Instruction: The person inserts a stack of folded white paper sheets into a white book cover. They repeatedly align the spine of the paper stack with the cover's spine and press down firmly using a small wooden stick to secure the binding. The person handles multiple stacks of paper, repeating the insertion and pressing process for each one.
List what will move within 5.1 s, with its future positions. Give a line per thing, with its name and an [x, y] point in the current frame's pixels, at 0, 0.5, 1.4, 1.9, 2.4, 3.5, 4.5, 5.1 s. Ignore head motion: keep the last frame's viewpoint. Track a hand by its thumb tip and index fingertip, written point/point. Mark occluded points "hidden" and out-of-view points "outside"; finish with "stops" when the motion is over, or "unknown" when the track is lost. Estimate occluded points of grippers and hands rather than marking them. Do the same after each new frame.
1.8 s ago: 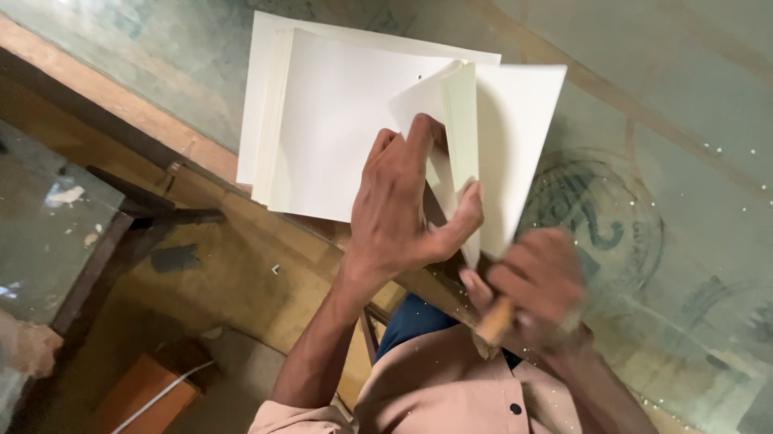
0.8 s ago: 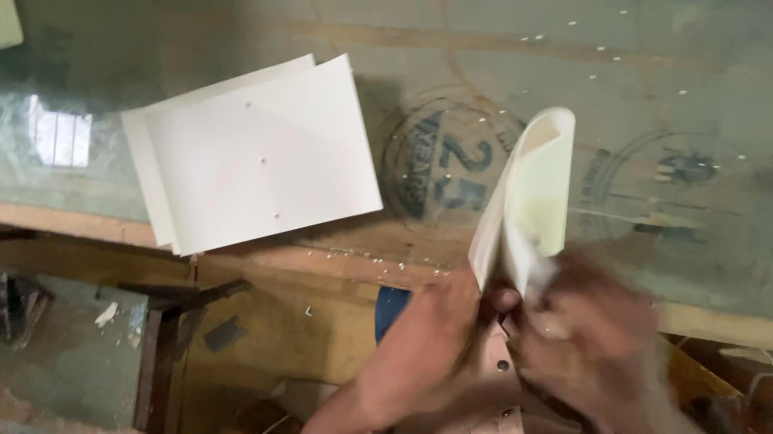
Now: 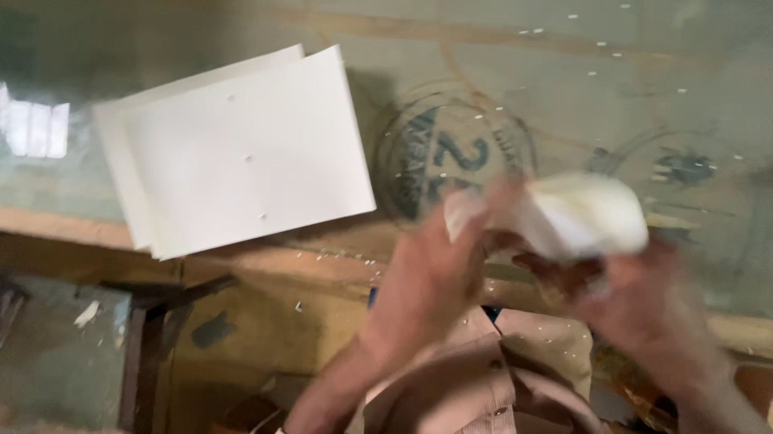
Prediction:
bunch of white paper sheets: [562, 217] [509, 207] outside hidden hidden hidden hidden hidden
bunch of white paper sheets: [249, 154] [249, 154] [249, 154] [249, 154] [302, 111] [290, 130] [508, 212] [567, 186]
small wooden stick: hidden [584, 120] hidden hidden [402, 239] [413, 262] [702, 250] hidden
left hand: [499, 242]/[526, 179] [508, 195]/[513, 107] unknown
right hand: [546, 266]/[569, 224] [581, 125]/[545, 105] outside [445, 192]/[441, 125] [366, 221]/[396, 226] [361, 240]/[374, 239] [579, 217]/[561, 188] [542, 299]/[579, 206]

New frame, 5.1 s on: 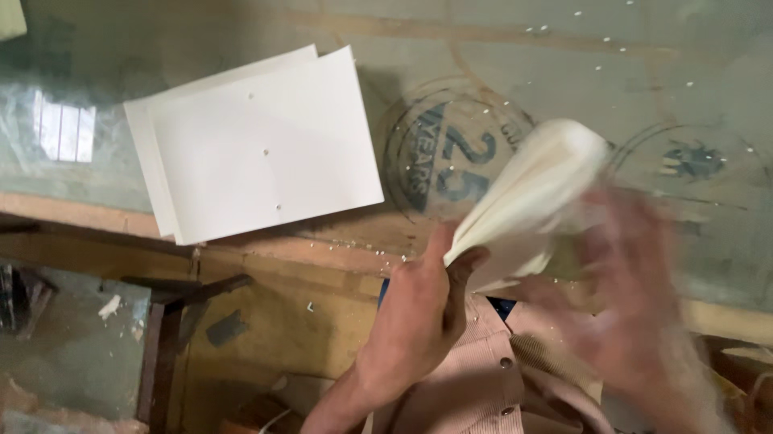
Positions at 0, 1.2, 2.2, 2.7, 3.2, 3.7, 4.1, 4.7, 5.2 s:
bunch of white paper sheets: [531, 199] [487, 217] hidden hidden hidden hidden hidden hidden hidden
small wooden stick: hidden [551, 138] [481, 118] [443, 106] [443, 106] [443, 106] [443, 106] [443, 106] [446, 179]
left hand: [471, 271]/[470, 220] [489, 190]/[481, 113] [271, 147]/[266, 131] [270, 141]/[253, 143] [268, 141]/[254, 141] [266, 138]/[253, 139] [263, 141]/[251, 139] [261, 139]/[248, 137] [276, 135]/[255, 132]
right hand: [516, 302]/[542, 216] [551, 157]/[524, 143] [759, 166]/[749, 154] [383, 44]/outside outside outside outside outside [469, 178]/[450, 165]

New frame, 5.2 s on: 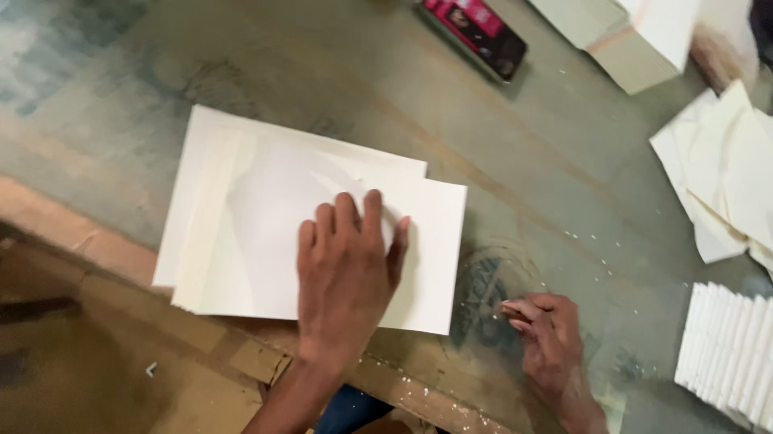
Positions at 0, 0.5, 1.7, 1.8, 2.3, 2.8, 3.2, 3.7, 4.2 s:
bunch of white paper sheets: [338, 235] [338, 235] [429, 243] [422, 240] [399, 245] [479, 344] [582, 335] [563, 405] [503, 327]
small wooden stick: [519, 315] [568, 280] [463, 378] [459, 381] [506, 403] outside outside [601, 425] [559, 389]
left hand: [401, 223]/[366, 205] [405, 232]/[371, 209] [450, 261]/[423, 221] [447, 268]/[426, 248] [433, 282]/[406, 235] [416, 371]/[420, 332] [524, 405]/[586, 364] [547, 387]/[590, 357] [518, 324]/[539, 256]
right hand: [523, 314]/[518, 300] [539, 260]/[528, 262] [442, 355]/[430, 338] [442, 357]/[431, 341] [439, 366]/[460, 337] [576, 373]/[576, 338] [581, 404]/[589, 387] [555, 401]/[555, 370] [546, 397]/[541, 367]

